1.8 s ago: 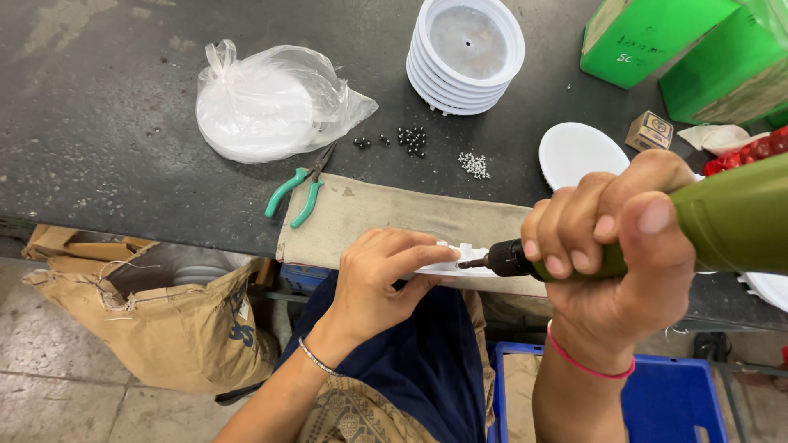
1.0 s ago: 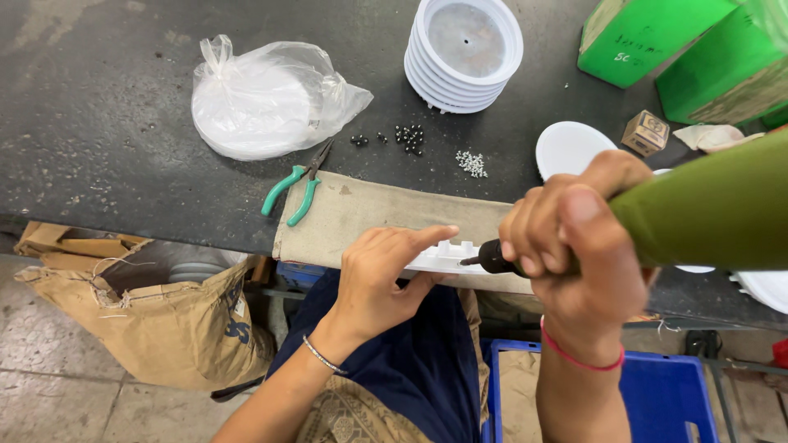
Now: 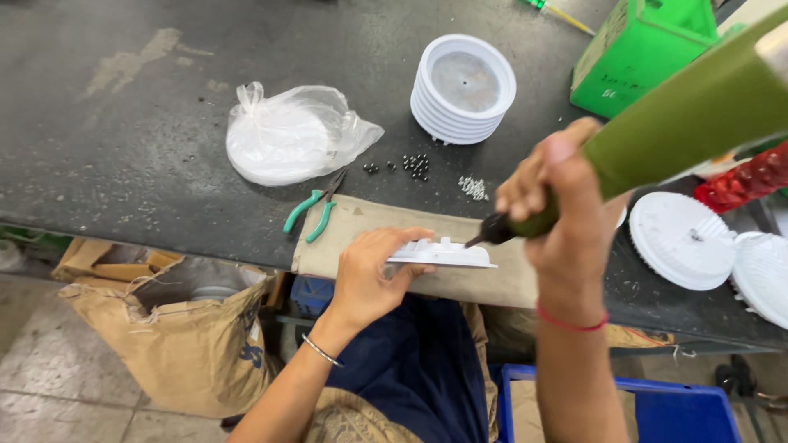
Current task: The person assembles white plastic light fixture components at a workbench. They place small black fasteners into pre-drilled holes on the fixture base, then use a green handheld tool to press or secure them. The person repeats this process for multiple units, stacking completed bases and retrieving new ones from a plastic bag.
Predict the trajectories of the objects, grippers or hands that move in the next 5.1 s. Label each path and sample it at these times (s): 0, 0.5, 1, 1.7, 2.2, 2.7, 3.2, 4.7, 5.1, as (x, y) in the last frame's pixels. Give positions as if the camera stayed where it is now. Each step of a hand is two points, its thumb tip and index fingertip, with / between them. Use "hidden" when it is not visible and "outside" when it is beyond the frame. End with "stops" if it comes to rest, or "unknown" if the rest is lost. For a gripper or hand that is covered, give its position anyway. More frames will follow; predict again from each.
green electric screwdriver: (653, 135) (593, 112) (543, 83) stops
white round ribbed fixture: (441, 255) (416, 271) (412, 251) (504, 326) (586, 197) (583, 189) (588, 170) (586, 154) (586, 154)
white round ribbed fixture base: (467, 78) (467, 78) (467, 78) (467, 78) (467, 78) (467, 78) (467, 78) (570, 59) (532, 219)
white round light fixture: (597, 189) (597, 189) (597, 189) (597, 189) (597, 189) (597, 189) (590, 168) hidden hidden
left hand: (430, 267)/(428, 234) (392, 278)/(392, 252) (358, 235)/(375, 227) (466, 304)/(494, 300) (428, 253)/(436, 237) (430, 251)/(439, 239) (429, 255)/(438, 243) (441, 252)/(435, 233) (428, 244)/(430, 216)
right hand: (559, 143)/(558, 178) (539, 159)/(551, 141) (522, 270)/(504, 270) (542, 312)/(515, 296) (606, 223)/(634, 228) (571, 234)/(603, 220) (559, 206)/(576, 189) (628, 65)/(618, 63) (601, 224)/(588, 215)

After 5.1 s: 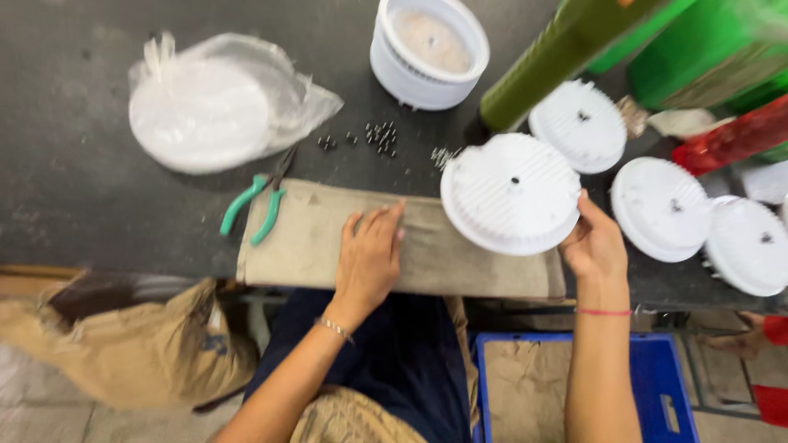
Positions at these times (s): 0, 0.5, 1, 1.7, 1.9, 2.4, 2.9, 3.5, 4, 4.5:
green electric screwdriver: (560, 59) (560, 59) (560, 59) (560, 59) (564, 114) (570, 169) (572, 200) (590, 160) (568, 173) (577, 206)
white round ribbed fixture base: (511, 193) (421, 243) (421, 244) (412, 237) (411, 237) (407, 233) (405, 230) stops
left hand: (399, 232)/(400, 201) (354, 211)/(345, 180) (383, 255)/(355, 213) (372, 228)/(369, 196) (374, 227)/(366, 195) (378, 230)/(370, 198) stops
right hand: (583, 197)/(569, 187) (505, 221)/(506, 211) (485, 236)/(486, 227) (628, 156)/(615, 168) (546, 83)/(542, 112) (471, 165)/(472, 186) (462, 176)/(467, 187) (483, 159)/(485, 175) (457, 168)/(462, 183) (446, 177)/(454, 188)

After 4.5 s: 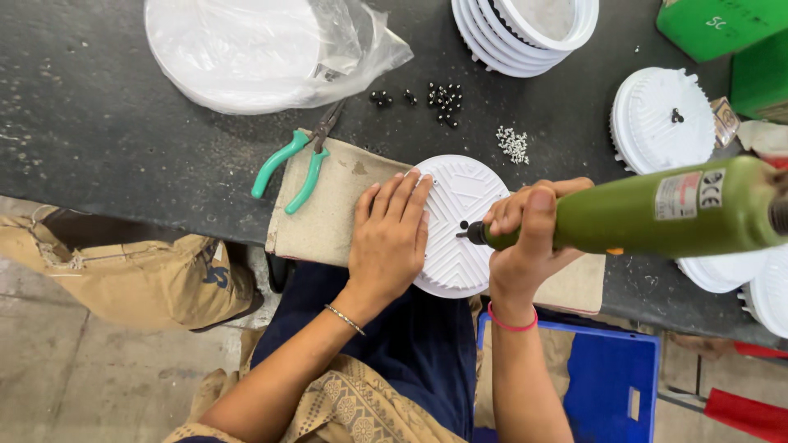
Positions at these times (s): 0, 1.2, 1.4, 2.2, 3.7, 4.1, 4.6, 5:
green electric screwdriver: (634, 215) (694, 316) (688, 325) (680, 317) (663, 202) (653, 203) (656, 195) (650, 196)
white round ribbed fixture base: (456, 226) (470, 238) (470, 238) (470, 238) (455, 230) stops
left hand: (424, 218)/(425, 177) (436, 70)/(439, 72) (438, 71)/(447, 67) (458, 192)/(469, 186) (432, 262)/(463, 232) stops
right hand: (541, 187)/(541, 198) (668, 303)/(669, 317) (660, 308)/(662, 326) (648, 297)/(649, 309) (586, 194)/(583, 207) (573, 191)/(573, 204) (573, 184)/(571, 201) (567, 187)/(565, 201)

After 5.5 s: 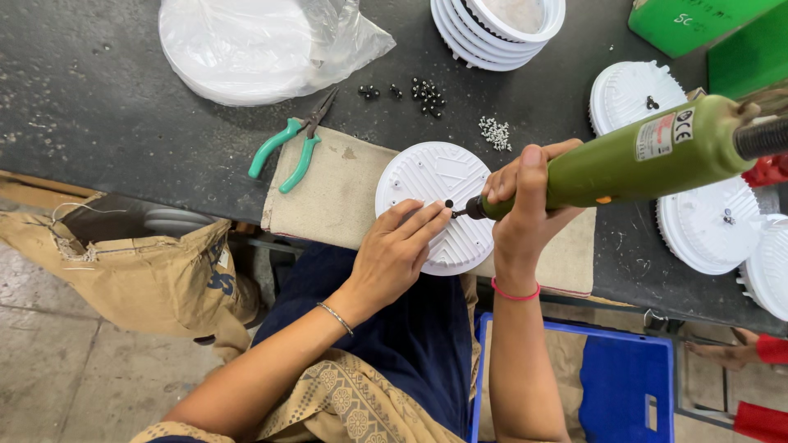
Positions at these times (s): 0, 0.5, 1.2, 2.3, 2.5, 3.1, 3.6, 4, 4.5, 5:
green electric screwdriver: (622, 162) (645, 166) (619, 171) (758, 112) stops
white round ribbed fixture base: (441, 208) (441, 208) (440, 208) (439, 208) (439, 208) (428, 187) (412, 194) (386, 180) (399, 201) (453, 198)
small black fastener clip: (452, 215) (452, 214) (448, 213) (448, 213) (448, 213) (432, 170) (430, 181) hidden hidden hidden
left hand: (423, 245)/(446, 210) (424, 244)/(446, 210) (426, 239)/(434, 193) (396, 267)/(389, 248) (390, 278)/(398, 266) (380, 191)/(397, 179) (393, 206)/(398, 185) (384, 265)/(401, 244) (342, 239)/(312, 199) (388, 186)/(388, 145)
right hand: (533, 148)/(534, 163) (552, 146)/(553, 159) (537, 147)/(538, 163) (575, 177)/(556, 156) (518, 174)/(511, 174) (526, 184)/(507, 182) (525, 183)/(504, 185) (524, 185)/(504, 186) (475, 182)/(474, 178) (515, 233)/(511, 226)

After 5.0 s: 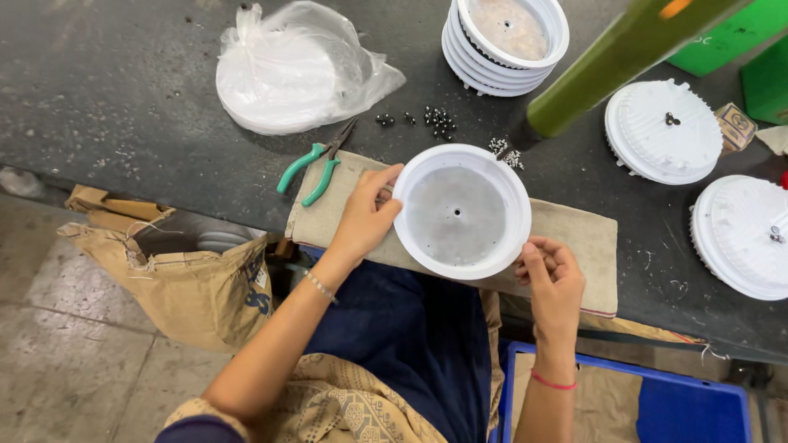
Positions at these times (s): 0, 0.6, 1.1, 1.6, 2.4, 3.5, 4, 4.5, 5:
smooth white diffuser disc: hidden hidden hidden hidden (296, 27) (453, 241) (426, 282) (430, 265) (427, 289)
clear plastic bag of white discs: (298, 71) (300, 73) (307, 86) (304, 80) (299, 86) stops
left hand: (402, 203)/(403, 166) (332, 42)/(329, 14) (304, 72)/(301, 104) (326, 113)/(323, 108) (258, 2)/outside (397, 241)/(397, 220) (407, 274)/(409, 249) (376, 256)/(374, 226) (384, 276)/(392, 260)
right hand: (528, 248)/(526, 243) (568, 211)/(563, 212) (564, 212)/(559, 212) (562, 213)/(557, 213) (556, 214)/(551, 213) (492, 264)/(496, 236) (461, 283)/(464, 254) (477, 300)/(481, 284) (460, 321)/(477, 279)

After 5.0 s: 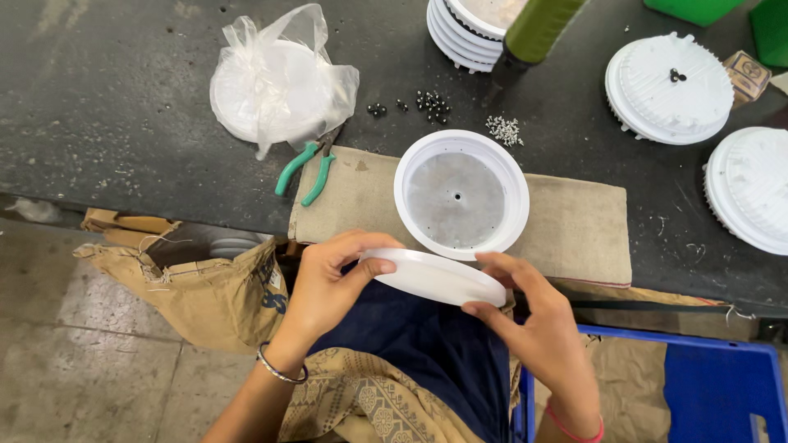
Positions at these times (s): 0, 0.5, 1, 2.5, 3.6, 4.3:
white round ribbed fixture base: (461, 194) (461, 194) (461, 194) (459, 197) (451, 230) (452, 247)
smooth white diffuser disc: (433, 277) (445, 264) (451, 251) (459, 194) (450, 227) (450, 261)
left hand: (389, 268)/(396, 251) (380, 253)/(382, 235) (380, 245)/(388, 220) (427, 217)/(402, 178) (430, 205)/(402, 167) (437, 266)/(456, 236)
right hand: (469, 306)/(482, 262) (491, 295)/(496, 278) (509, 280)/(525, 259) (520, 204)/(526, 187) (500, 270)/(517, 232) (476, 262)/(478, 235)

